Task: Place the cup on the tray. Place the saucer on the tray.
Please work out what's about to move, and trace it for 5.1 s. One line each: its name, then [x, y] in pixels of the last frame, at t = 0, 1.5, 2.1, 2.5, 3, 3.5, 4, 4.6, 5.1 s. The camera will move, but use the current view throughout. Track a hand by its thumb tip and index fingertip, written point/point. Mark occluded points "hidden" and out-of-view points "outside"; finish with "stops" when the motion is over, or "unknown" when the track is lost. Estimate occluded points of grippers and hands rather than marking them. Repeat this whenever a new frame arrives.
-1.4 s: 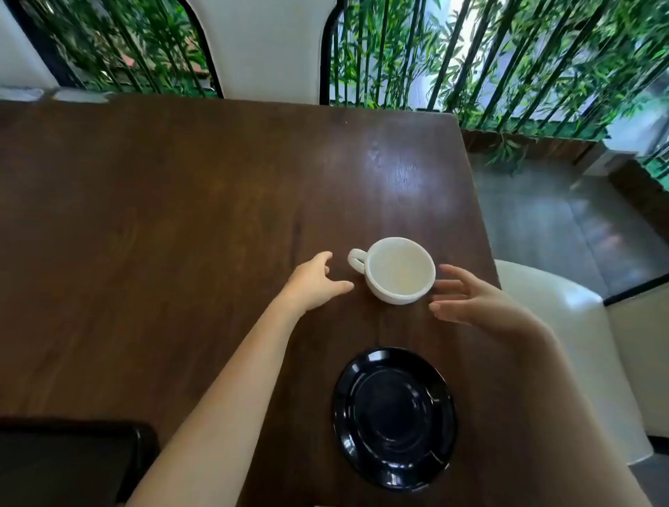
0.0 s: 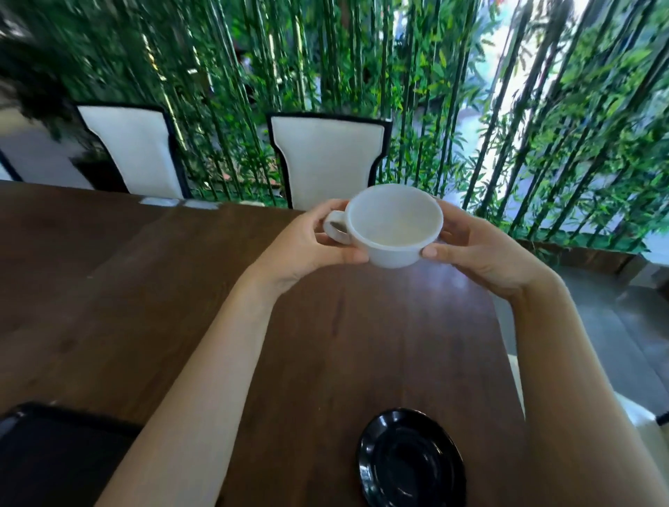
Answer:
white ceramic cup: [394, 225] outside [32, 454] [50, 448] stops
left hand: [367, 261]/[365, 212] outside outside [4, 506]/[14, 446] outside outside/[2, 349] [232, 317]/[250, 285] [372, 414]/[379, 377] [369, 453]/[365, 414]
right hand: [419, 259]/[406, 202] outside [14, 500]/[8, 437] [32, 492]/[34, 431] [69, 451]/[90, 405] [123, 369]/[148, 333] [321, 339]/[322, 293] [441, 473]/[434, 403] [442, 506]/[444, 439]

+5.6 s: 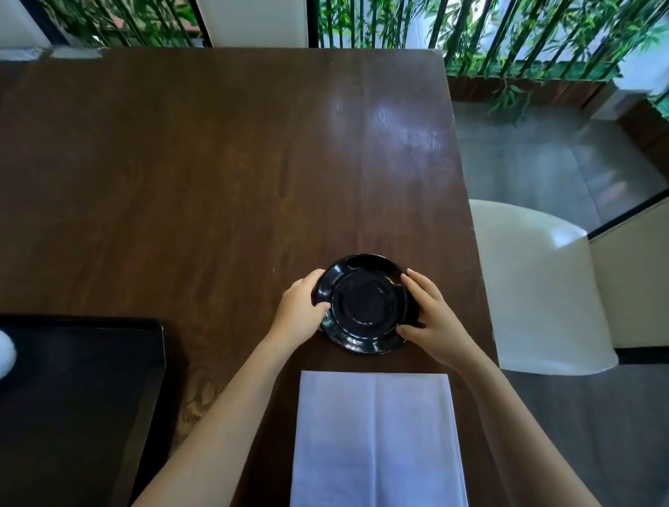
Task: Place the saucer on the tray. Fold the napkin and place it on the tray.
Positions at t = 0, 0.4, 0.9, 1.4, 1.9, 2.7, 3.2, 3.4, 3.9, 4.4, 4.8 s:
glossy black saucer: [366, 303] [366, 296] [343, 219] [151, 137] outside [69, 379] [73, 382] [76, 381] [63, 395] stops
white cloth napkin: [377, 443] [377, 443] [377, 443] [377, 443] [377, 443] [377, 443] [377, 443] [377, 443] [377, 443] [377, 443] [373, 488]
left hand: [326, 300]/[326, 269] [323, 295]/[333, 269] [284, 230]/[290, 188] [36, 168]/outside outside [10, 426]/outside [17, 417]/[5, 401] [13, 417]/[7, 386] outside/[2, 348] [291, 430]/[296, 388] [323, 438]/[310, 391]
right hand: [397, 328]/[400, 275] [404, 311]/[404, 264] [399, 231]/[383, 171] [242, 146]/[217, 54] [6, 224]/outside [129, 350]/[110, 322] [136, 351]/[125, 319] [131, 355]/[125, 317] [141, 344]/[154, 319] [375, 403]/[382, 370] [372, 423]/[383, 378]

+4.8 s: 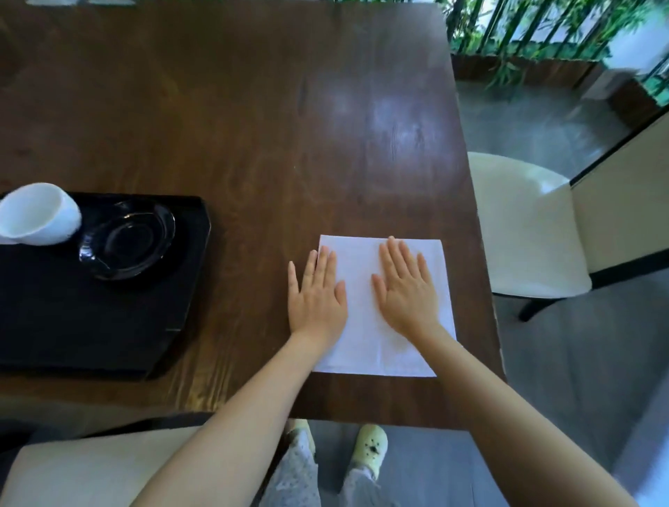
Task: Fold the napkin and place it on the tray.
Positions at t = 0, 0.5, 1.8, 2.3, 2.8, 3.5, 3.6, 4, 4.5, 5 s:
white cloth napkin: [378, 306] [385, 306] [380, 327] [378, 361] [390, 367] [377, 331] [375, 331] [370, 329] [381, 329] [386, 327]
left hand: [337, 280]/[327, 251] [392, 296]/[379, 263] [376, 344]/[355, 306] [344, 442]/[348, 402] [332, 409]/[341, 397] [314, 301]/[316, 299] [312, 302]/[311, 302] [340, 308]/[336, 280] [350, 313]/[330, 281] [361, 343]/[351, 308]
right hand: [377, 274]/[387, 243] [405, 275]/[414, 244] [418, 326]/[421, 287] [435, 399]/[424, 351] [446, 421]/[430, 386] [435, 294]/[434, 297] [431, 294]/[434, 297] [383, 297]/[382, 269] [418, 310]/[418, 277] [415, 293]/[427, 252]

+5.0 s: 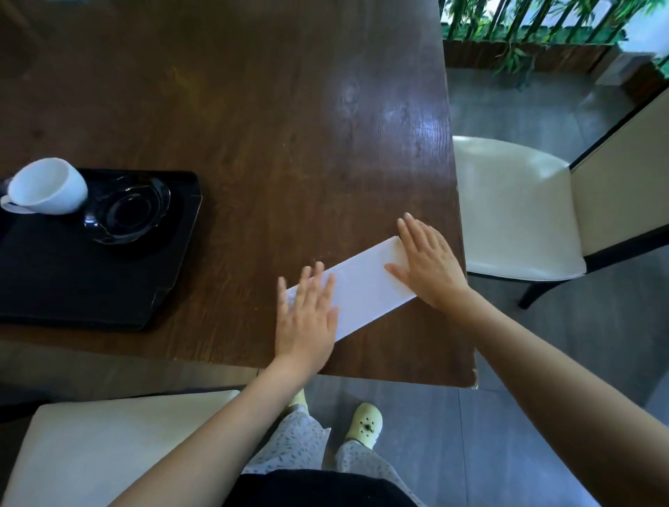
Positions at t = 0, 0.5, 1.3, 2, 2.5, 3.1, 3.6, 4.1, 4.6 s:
white cloth napkin: [360, 290] [363, 287] [339, 298] [339, 301] [337, 298] [342, 303] [372, 267] [383, 82] [87, 22]
left hand: [335, 304]/[328, 273] [345, 309]/[356, 278] [298, 252]/[313, 270] [298, 283]/[300, 270] [326, 298]/[329, 270] [333, 270]/[312, 252] [357, 236]/[346, 239] [310, 8]/[324, 52] outside
right hand: [390, 260]/[403, 222] [405, 265]/[416, 266] [351, 268]/[351, 262] [330, 334]/[346, 296] [334, 300]/[352, 269] [347, 312]/[369, 283] [400, 246]/[412, 236] [463, 2]/[445, 80] outside/[133, 10]

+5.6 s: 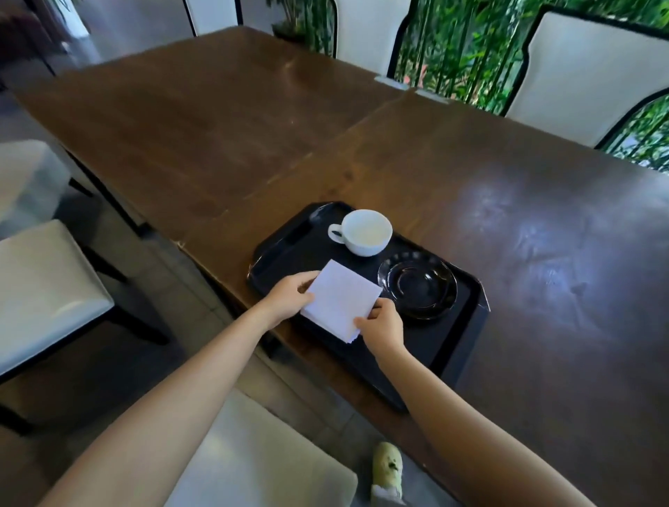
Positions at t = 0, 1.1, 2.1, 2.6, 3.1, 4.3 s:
white cloth napkin: [341, 300] [339, 307] [356, 289] stops
left hand: [311, 295]/[323, 273] [302, 308]/[307, 287] [348, 240]/[345, 231] [345, 230]/[337, 228] [361, 324]/[337, 285] [350, 242]/[345, 238]
right hand: [359, 321]/[366, 307] [336, 339]/[351, 321] [429, 309]/[451, 296] [429, 306]/[455, 288] [403, 316]/[451, 282] [403, 313]/[453, 276]

